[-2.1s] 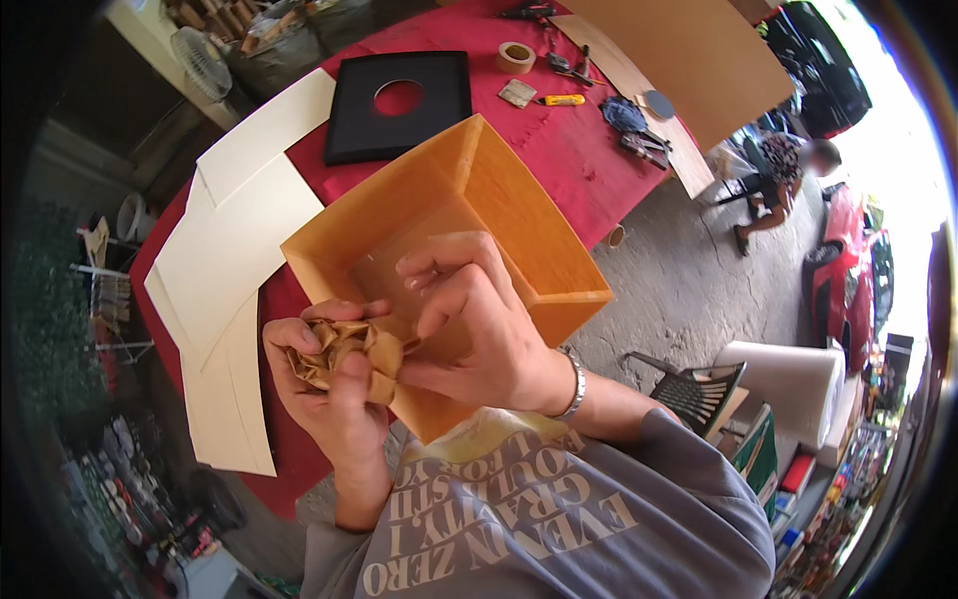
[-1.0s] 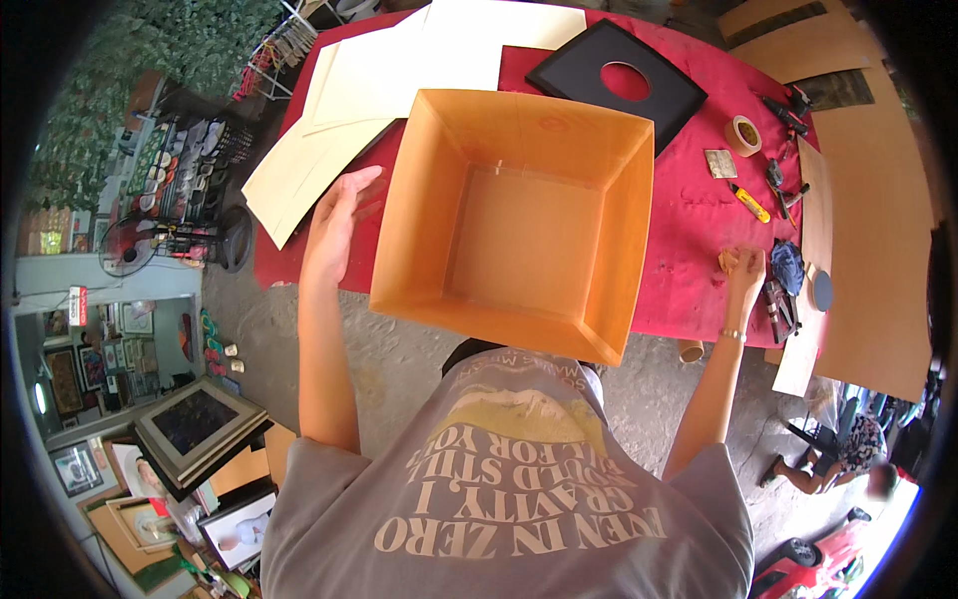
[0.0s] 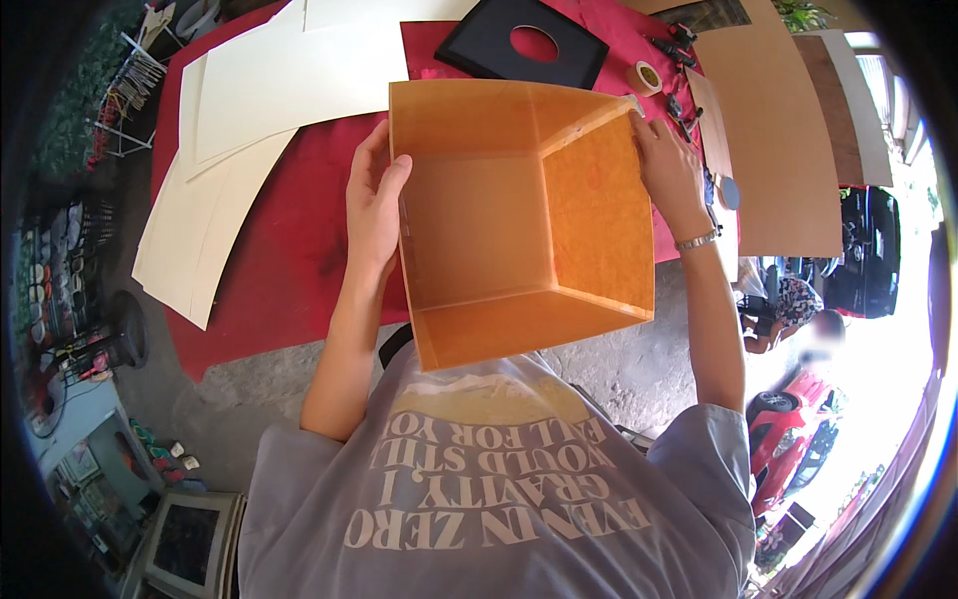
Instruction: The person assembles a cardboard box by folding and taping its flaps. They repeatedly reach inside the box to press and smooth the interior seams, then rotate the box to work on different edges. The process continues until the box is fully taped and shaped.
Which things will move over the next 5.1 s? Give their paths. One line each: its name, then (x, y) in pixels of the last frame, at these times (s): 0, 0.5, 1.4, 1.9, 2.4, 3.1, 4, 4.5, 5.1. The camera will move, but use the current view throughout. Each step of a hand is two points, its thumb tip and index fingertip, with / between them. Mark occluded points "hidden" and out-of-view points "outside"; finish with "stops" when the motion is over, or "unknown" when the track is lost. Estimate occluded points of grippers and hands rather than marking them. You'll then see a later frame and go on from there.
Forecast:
large open brown paper-covered box: (516, 225) (515, 213) (528, 211) (546, 209) (518, 210) (470, 264) (388, 222) (389, 214) (385, 211)
left hand: (404, 156)/(394, 124) (406, 161)/(393, 131) (421, 193)/(414, 151) (605, 116)/(612, 75) (596, 273)/(643, 236) (578, 333)/(601, 289) (373, 298)/(361, 283) (372, 303)/(363, 291) (372, 307)/(366, 297)
right hand: (638, 140)/(638, 117) (626, 132)/(627, 109) (661, 152)/(657, 148) (607, 219)/(600, 219) (551, 268)/(549, 275) (522, 313)/(523, 311) (477, 144)/(478, 141) (475, 144)/(476, 140) (479, 143)/(485, 136)

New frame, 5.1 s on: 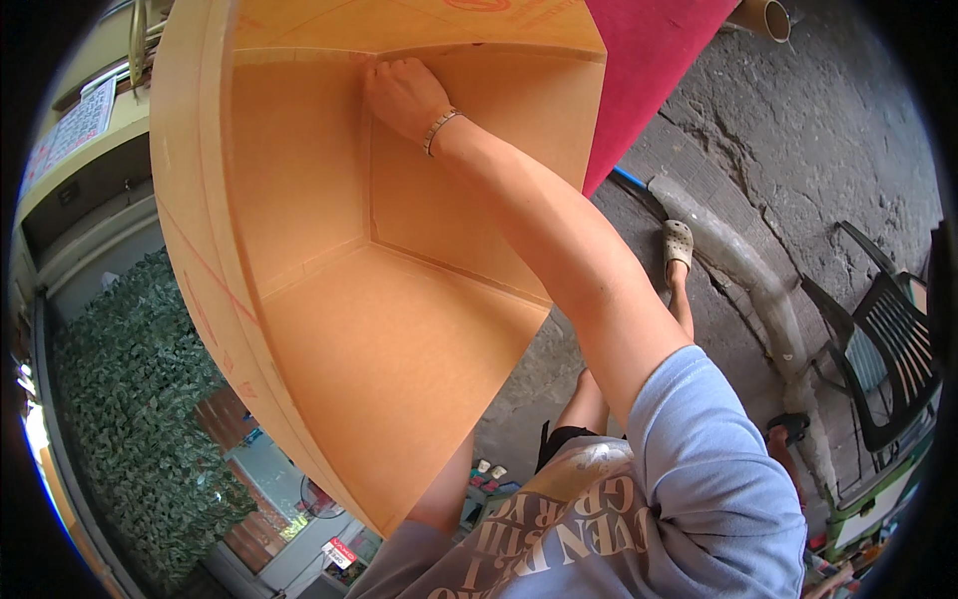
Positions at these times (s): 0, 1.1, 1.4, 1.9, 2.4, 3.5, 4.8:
large open brown paper-covered box: (374, 240) (377, 238) (376, 230) (377, 234) (379, 230) (386, 219) (408, 251)
left hand: (442, 330)/(437, 322) (587, 231)/(554, 208) (598, 192)/(556, 168) (595, 176)/(541, 151) (536, 164)/(470, 156) (523, 153)/(464, 137) (519, 119)/(448, 146)
right hand: (381, 88)/(379, 76) (380, 86)/(378, 59) (374, 80)/(371, 56) (372, 86)/(368, 59) (394, 93)/(390, 87) (402, 103)/(392, 96) (400, 157)/(383, 142)

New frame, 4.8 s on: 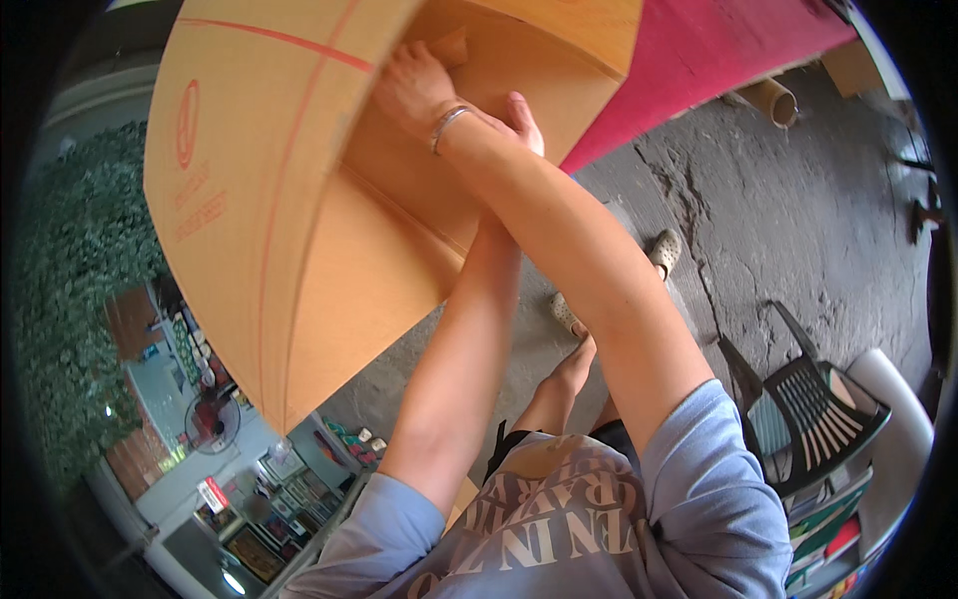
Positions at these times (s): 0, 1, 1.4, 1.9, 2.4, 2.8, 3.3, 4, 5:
large open brown paper-covered box: (367, 180) (358, 180) (359, 172) (370, 168) (376, 171) (370, 164) (385, 154) (400, 160) (398, 176)
long brown backing paper strip: (446, 49) (472, 83) (478, 104) (462, 136) (476, 201) (469, 248) (474, 325) (530, 346) (608, 324)
left hand: (516, 96)/(442, 97) (519, 102)/(489, 121) (503, 112)/(462, 139) (520, 208)/(485, 176) (507, 220)/(501, 188) (541, 241)/(507, 195) (540, 264)/(513, 216) (479, 286)/(509, 253) (508, 299)/(502, 303)
right hand: (392, 93)/(382, 75) (404, 135)/(408, 140) (413, 167)/(420, 169) (467, 189)/(448, 172) (505, 261)/(475, 227) (517, 316)/(476, 271) (544, 406)/(504, 357) (629, 404)/(611, 379) (744, 395)/(729, 363)

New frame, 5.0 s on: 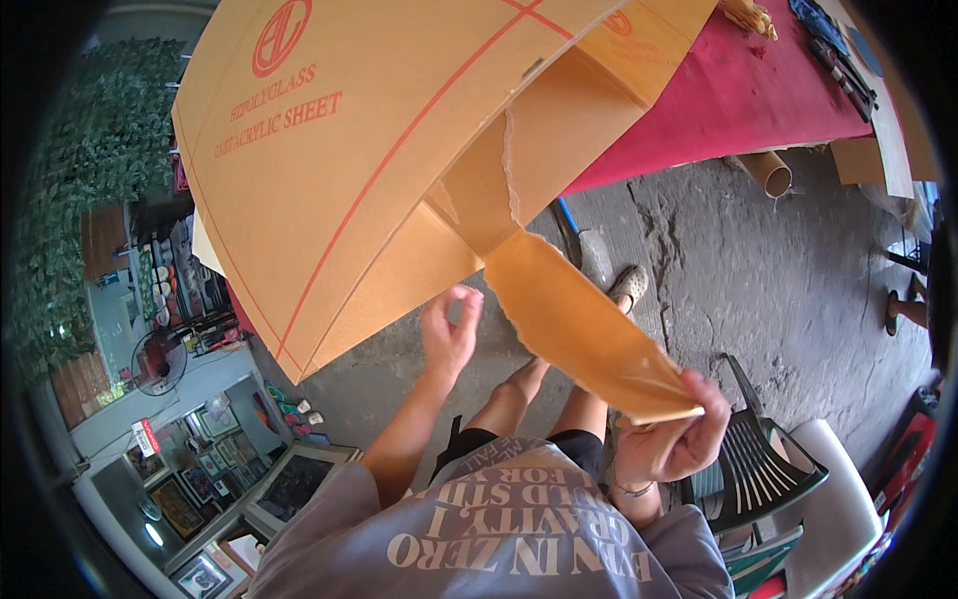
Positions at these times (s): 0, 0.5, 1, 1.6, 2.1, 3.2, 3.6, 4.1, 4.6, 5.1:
large open brown paper-covered box: (412, 157) (409, 153) (394, 142) (391, 162) (401, 158) (374, 170) (382, 163) (374, 167) stops
long brown backing paper strip: (584, 329) (600, 330) (805, 308) (768, 14) hidden hidden hidden hidden hidden hidden
left hand: (486, 295)/(479, 298) (463, 276)/(462, 269) (439, 282)/(434, 273) (363, 338)/(367, 344) (86, 271)/(116, 162) (190, 172)/(164, 94) (199, 173)/(172, 96) (202, 167)/(209, 87) (196, 145)/(218, 75) (202, 148)/(199, 83)
right hand: (694, 411)/(684, 382) (705, 411)/(702, 388) (868, 369)/(865, 345) (760, 21)/outside (430, 110)/(428, 105) (401, 84)/(403, 93) (400, 78)/(399, 81) (392, 94)/(395, 84) stops

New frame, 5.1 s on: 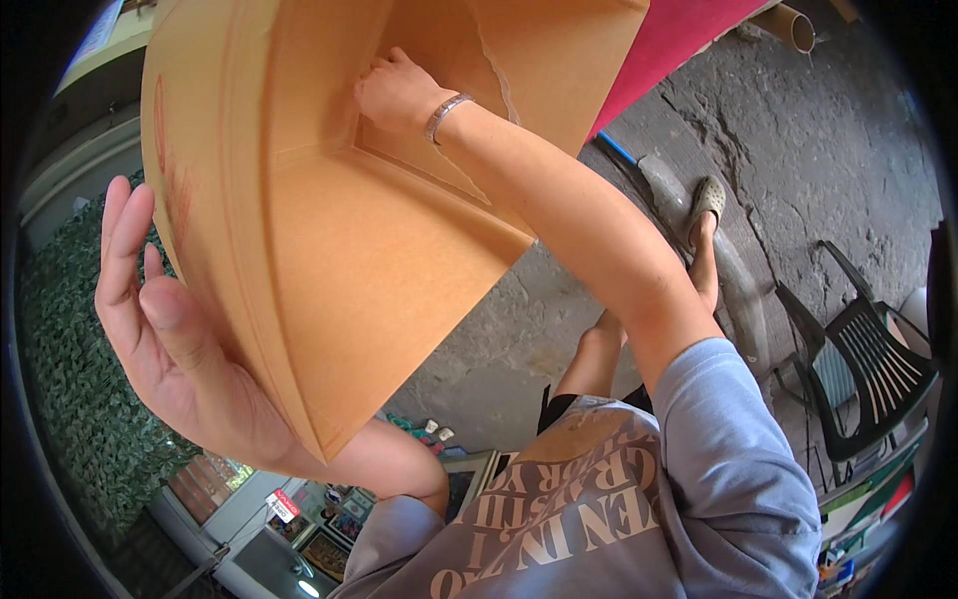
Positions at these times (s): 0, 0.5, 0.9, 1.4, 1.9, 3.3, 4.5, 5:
large open brown paper-covered box: (364, 184) (360, 191) (360, 199) (366, 196) (367, 189) (378, 127) (382, 144) (385, 145)
small folded brown paper scrap: hidden hidden hidden hidden hidden (297, 576) (131, 334) (128, 332)
left hand: (137, 273)/(130, 207) (148, 285)/(133, 219) (142, 272)/(128, 213) (151, 262)/(136, 207) (172, 251)/(158, 196) outside/(258, 558) (130, 340)/(108, 284) (138, 321)/(105, 278)
right hand: (371, 104)/(374, 101) (376, 102)/(381, 110) (372, 108)/(379, 115) (384, 119)/(393, 127) (400, 134)/(402, 143) (582, 135)/(587, 118) (477, 3)/(476, 0) outside

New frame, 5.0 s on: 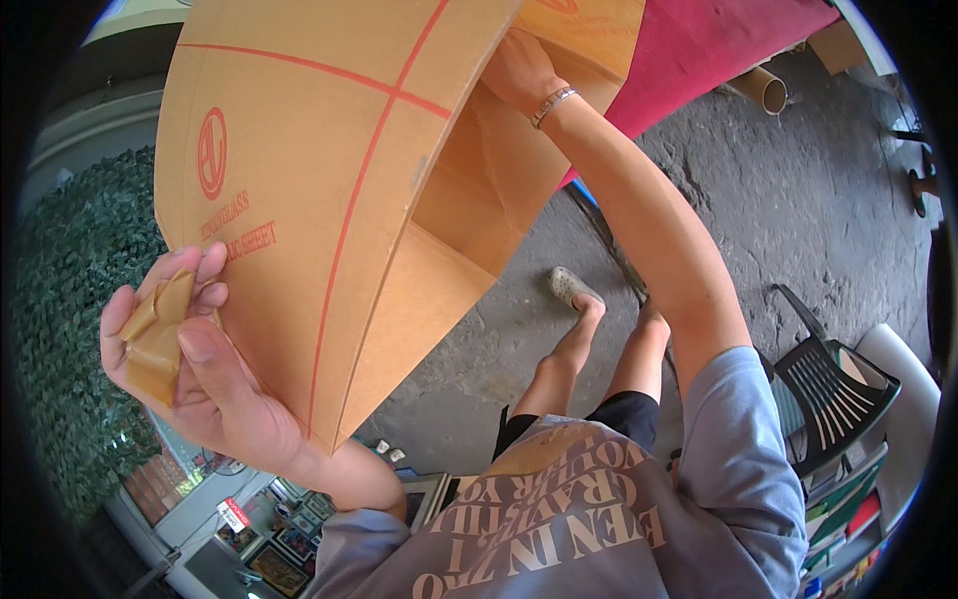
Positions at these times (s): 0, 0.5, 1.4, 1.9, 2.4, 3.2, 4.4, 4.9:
large open brown paper-covered box: (377, 187) (381, 183) (387, 190) (391, 185) (396, 174) (386, 163) (401, 175) (404, 184)
small folded brown paper scrap: (156, 335) (160, 319) (170, 313) (168, 283) (181, 274) hidden hidden hidden
brown backing paper piece: hidden hidden hidden (486, 57) (507, 73) (528, 95) (553, 145) (530, 191)
left hand: (175, 329)/(129, 281) (399, 330)/(115, 222) (389, 266)/(116, 196) (376, 262)/(139, 205) (423, 262)/(141, 163) (605, 326)/(599, 277) (578, 210)/(566, 189) (573, 218)/(569, 196)
right hand: (471, 49)/(472, 48) (458, 48)/(456, 38) (477, 49)/(480, 46) (503, 72)/(496, 61) (529, 105)/(512, 78) (552, 103)/(541, 85) (552, 210)/(550, 192) (557, 261)/(546, 221)

